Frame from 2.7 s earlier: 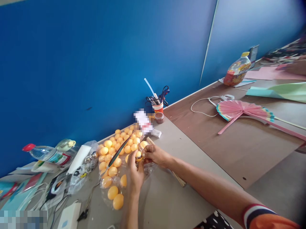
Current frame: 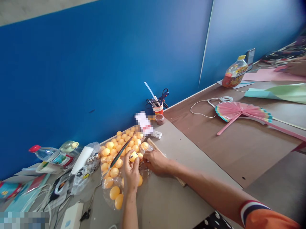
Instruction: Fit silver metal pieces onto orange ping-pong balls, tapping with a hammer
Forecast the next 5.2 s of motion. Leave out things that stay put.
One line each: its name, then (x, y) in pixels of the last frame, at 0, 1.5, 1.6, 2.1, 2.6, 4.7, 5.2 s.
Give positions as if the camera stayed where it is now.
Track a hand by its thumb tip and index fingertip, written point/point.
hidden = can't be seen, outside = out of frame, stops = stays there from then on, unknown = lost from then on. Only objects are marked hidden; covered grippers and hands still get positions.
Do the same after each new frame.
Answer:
left hand: (137, 156)/(132, 149) (142, 157)/(137, 151) stops
right hand: (146, 162)/(146, 165) (141, 155)/(143, 155) (141, 156)/(143, 155) (140, 156)/(144, 155) (140, 157)/(144, 156) (149, 166)/(146, 166) (150, 165)/(148, 166)

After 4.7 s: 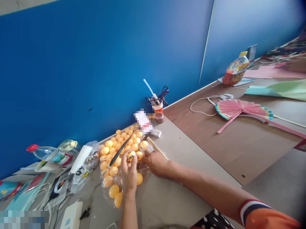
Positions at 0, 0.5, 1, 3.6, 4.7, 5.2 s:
right hand: (149, 165)/(146, 164) (150, 164)/(148, 165) (150, 164)/(147, 165) (142, 161)/(140, 162) (142, 152)/(141, 151) (142, 152)/(140, 150)

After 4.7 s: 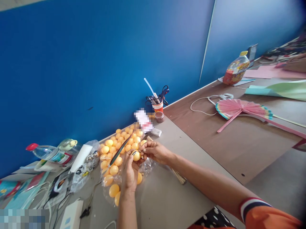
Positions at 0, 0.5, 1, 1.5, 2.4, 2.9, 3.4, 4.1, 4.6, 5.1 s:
left hand: (134, 153)/(135, 149) (134, 153)/(134, 145) (140, 155)/(134, 147) (141, 155)/(136, 147) (143, 155)/(139, 148) (144, 155)/(140, 149) (144, 155)/(139, 149) (142, 155)/(140, 148) (138, 154)/(132, 145) (137, 153)/(131, 146)
right hand: (142, 151)/(142, 150) (143, 151)/(140, 149) (142, 152)/(143, 150) (141, 153)/(143, 153) (140, 153)/(144, 154) (143, 156)/(144, 155) (142, 155)/(144, 153) (140, 152)/(145, 152) (148, 168)/(146, 166) (151, 165)/(147, 166)

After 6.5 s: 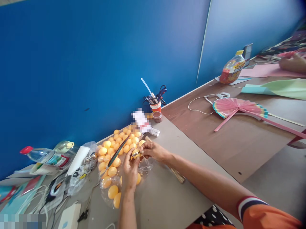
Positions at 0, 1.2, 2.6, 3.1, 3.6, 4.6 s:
orange ping-pong ball with metal pieces: (135, 153) (137, 155) hidden (130, 157) (130, 154) (126, 158)
wooden-handled hammer: (162, 157) (162, 157) (162, 157) (162, 157) (162, 157) (156, 153)
right hand: (139, 154)/(142, 153) (140, 156)/(142, 154) (143, 151)/(147, 152) (143, 152)/(146, 153) (146, 149)/(147, 149) (143, 144)/(144, 148)

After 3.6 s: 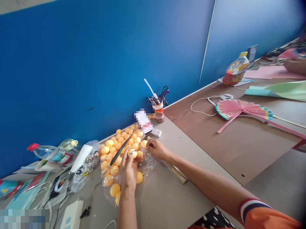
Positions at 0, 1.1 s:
wooden-handled hammer: (164, 158) (157, 153)
left hand: (131, 153)/(130, 146) (122, 153)/(129, 150)

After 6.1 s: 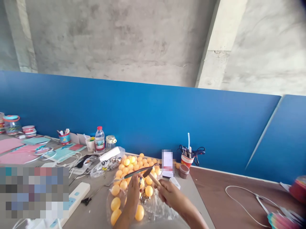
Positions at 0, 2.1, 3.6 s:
orange ping-pong ball with metal pieces: (141, 184) (140, 183) (136, 179)
wooden-handled hammer: (161, 188) (156, 187) (155, 189)
left hand: (138, 172)/(142, 177) (138, 169)/(141, 178) (134, 172)/(139, 168)

